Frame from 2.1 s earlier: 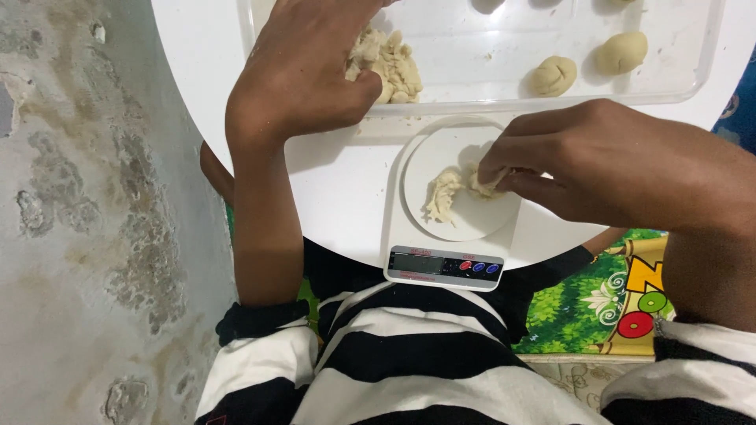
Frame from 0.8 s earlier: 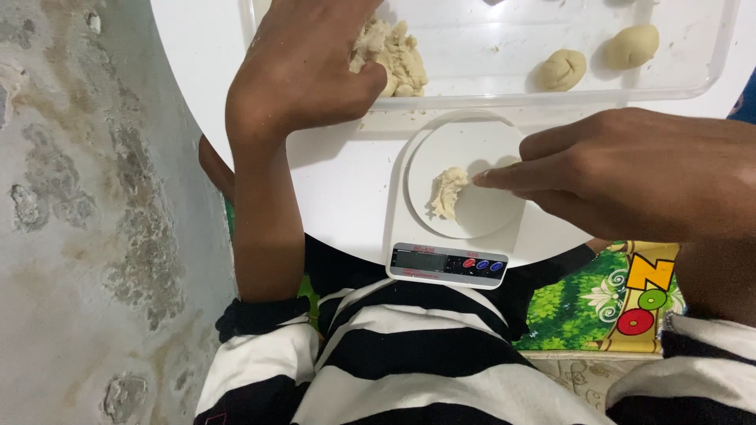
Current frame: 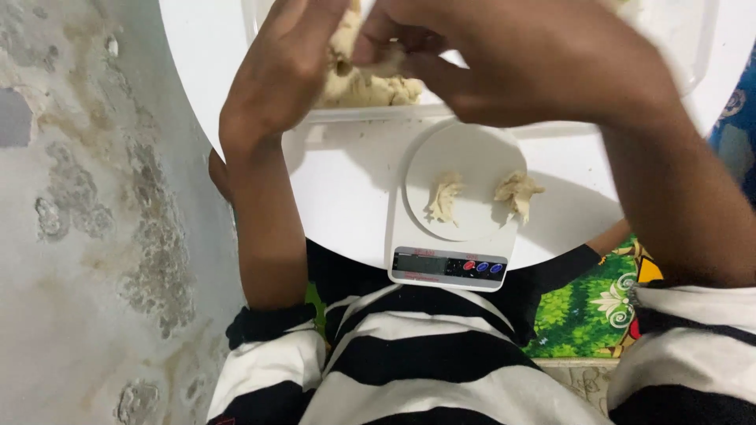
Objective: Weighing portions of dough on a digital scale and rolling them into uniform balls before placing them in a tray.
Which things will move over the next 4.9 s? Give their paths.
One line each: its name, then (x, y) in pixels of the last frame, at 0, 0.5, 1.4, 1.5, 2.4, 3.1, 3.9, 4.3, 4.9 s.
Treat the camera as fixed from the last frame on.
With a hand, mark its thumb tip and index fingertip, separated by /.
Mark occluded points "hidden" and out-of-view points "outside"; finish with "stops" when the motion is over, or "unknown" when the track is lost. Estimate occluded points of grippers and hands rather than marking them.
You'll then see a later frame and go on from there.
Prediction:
portion of pale dough: (444, 198) (444, 198) hidden hidden outside outside outside outside outside
left hand: (328, 13)/outside outside (396, 21)/outside (398, 26)/outside (457, 15)/outside outside (492, 12)/outside (498, 15)/outside outside/(437, 1)
right hand: (416, 73)/(381, 55) (361, 48)/(362, 27) (428, 243)/(440, 210) (433, 237)/(447, 206) outside (444, 13)/outside outside outside outside

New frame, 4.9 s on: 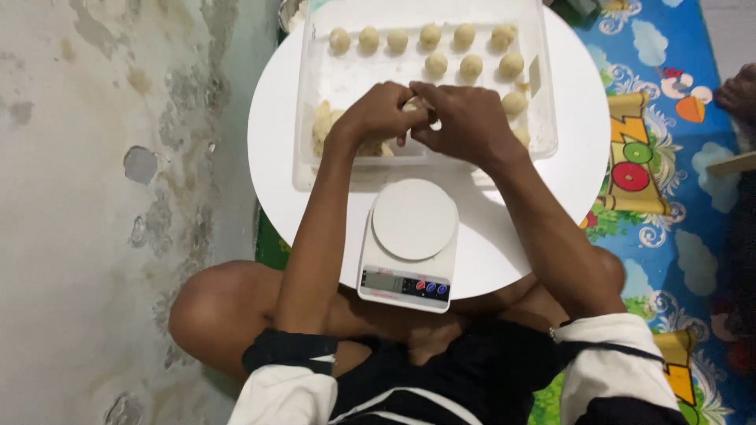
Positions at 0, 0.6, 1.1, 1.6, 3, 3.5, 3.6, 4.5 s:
portion of pale dough: (415, 107) (413, 100) (417, 110) (423, 99) (420, 105) (417, 91) (414, 96) (416, 100)
left hand: (439, 120)/(415, 133) (406, 100)/(417, 95) (418, 91)/(416, 75) (425, 126)/(433, 69) (413, 103)/(430, 79) (427, 120)/(427, 62) (430, 113)/(417, 83) (403, 95)/(431, 58)
right hand: (419, 128)/(415, 90) (417, 132)/(427, 98) (411, 133)/(417, 88) (413, 111)/(453, 118) (408, 109)/(440, 117) (424, 106)/(450, 122) (427, 111)/(448, 120) (419, 107)/(438, 115)

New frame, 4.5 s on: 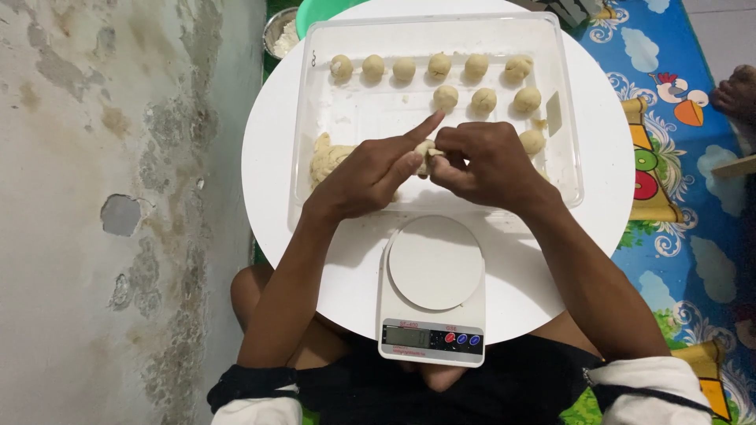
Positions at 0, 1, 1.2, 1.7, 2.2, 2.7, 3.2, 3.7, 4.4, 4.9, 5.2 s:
portion of pale dough: (425, 156) (443, 146) (426, 151) (411, 134) (417, 156) (433, 157) (423, 158) (428, 159) (424, 155) (428, 162) (420, 155)
left hand: (413, 156)/(441, 113) (444, 189)/(451, 118) (419, 180)/(436, 108) (414, 144)/(415, 120) (405, 157)/(429, 133) (419, 156)/(425, 140) (414, 164)/(412, 157) (408, 168)/(422, 159) (402, 162)/(398, 162) (423, 192)/(408, 172) (406, 169)/(398, 168)
right hand: (427, 159)/(449, 167) (427, 160)/(461, 175) (423, 166)/(459, 185) (412, 165)/(427, 139) (437, 159)/(426, 161) (435, 163)/(438, 157) (427, 167)/(434, 166) (433, 168)/(445, 167) (424, 174)/(430, 159) (437, 159)/(450, 177) (430, 183)/(436, 169)

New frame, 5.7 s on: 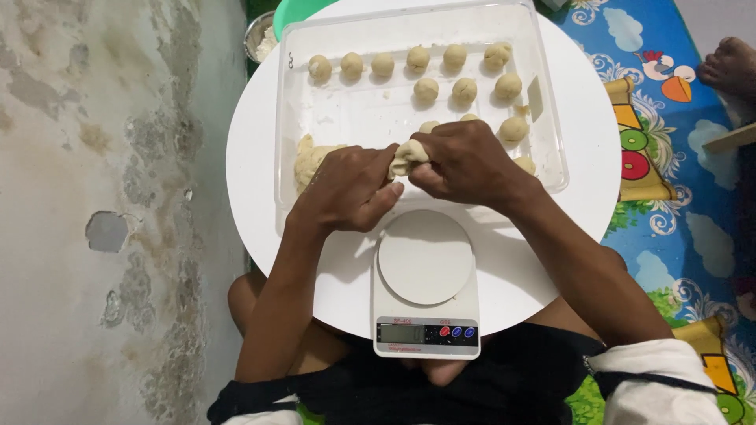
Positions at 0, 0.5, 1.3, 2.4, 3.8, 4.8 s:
portion of pale dough: (408, 157) (397, 155) (392, 168) (400, 157) (451, 253) (430, 248)
left hand: (398, 191)/(387, 175) (386, 165)/(380, 169) (403, 180)/(381, 176) (398, 176)/(390, 155) (454, 266)/(457, 245) (419, 258)/(414, 218)
right hand: (409, 163)/(433, 169) (422, 172)/(428, 173) (412, 184)/(416, 174) (409, 157)/(425, 165) (476, 232)/(450, 177) (434, 267)/(432, 219)

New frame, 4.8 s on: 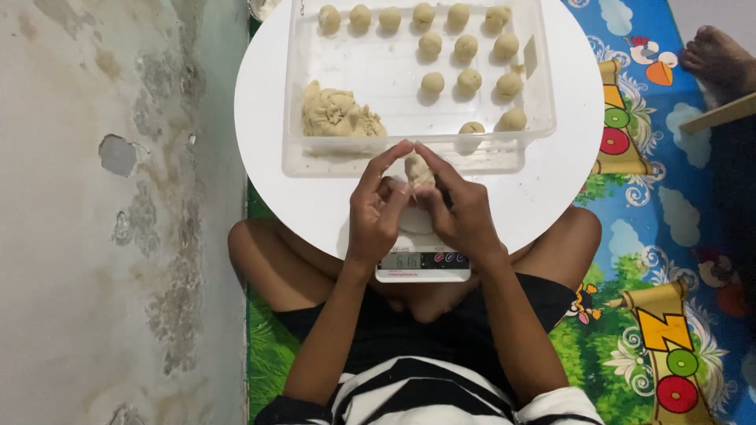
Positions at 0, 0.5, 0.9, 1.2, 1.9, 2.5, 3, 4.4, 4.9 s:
portion of pale dough: (418, 172) (420, 171) (420, 187) (426, 184) (416, 176) (406, 184) (420, 190) (416, 196) (426, 206)
left hand: (407, 183)/(404, 144) (423, 182)/(410, 149) (410, 181)/(421, 178) (424, 214)/(431, 183) (406, 172)/(418, 204) (403, 194)/(415, 202) (428, 204)/(421, 211) (411, 200)/(419, 211) (420, 218)/(440, 203)
right hand: (421, 190)/(421, 146) (434, 186)/(420, 149) (392, 217)/(401, 154) (409, 193)/(413, 168) (406, 199)/(414, 153) (423, 214)/(411, 168) (426, 198)/(419, 178) (412, 217)/(410, 175) (417, 210)/(424, 198)

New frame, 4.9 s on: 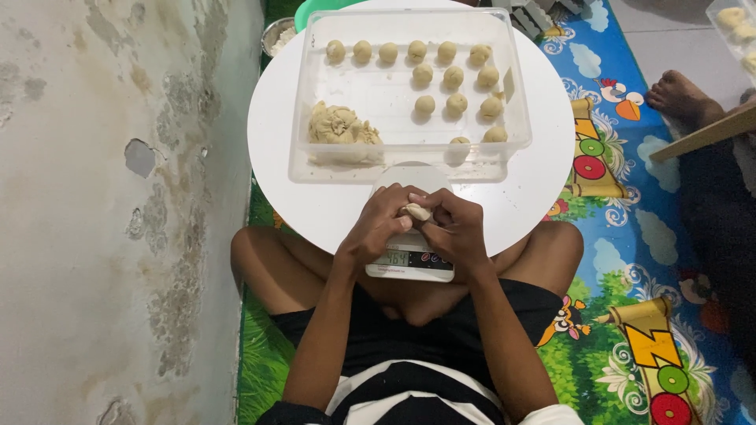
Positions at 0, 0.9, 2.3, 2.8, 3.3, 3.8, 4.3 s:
portion of pale dough: (417, 213) (406, 202) (410, 202) (399, 200) (408, 205) (403, 209) (405, 200)
left hand: (411, 220)/(430, 210) (408, 209)/(421, 203) (404, 207)/(434, 185) (399, 205)/(406, 213) (399, 229)/(432, 180) (403, 218)/(421, 203) (401, 208)/(429, 190)
right hand: (408, 218)/(415, 207) (409, 213)/(411, 179) (406, 205)/(421, 163) (398, 220)/(406, 177) (407, 211)/(417, 193) (429, 203)/(417, 212) (406, 218)/(412, 191)

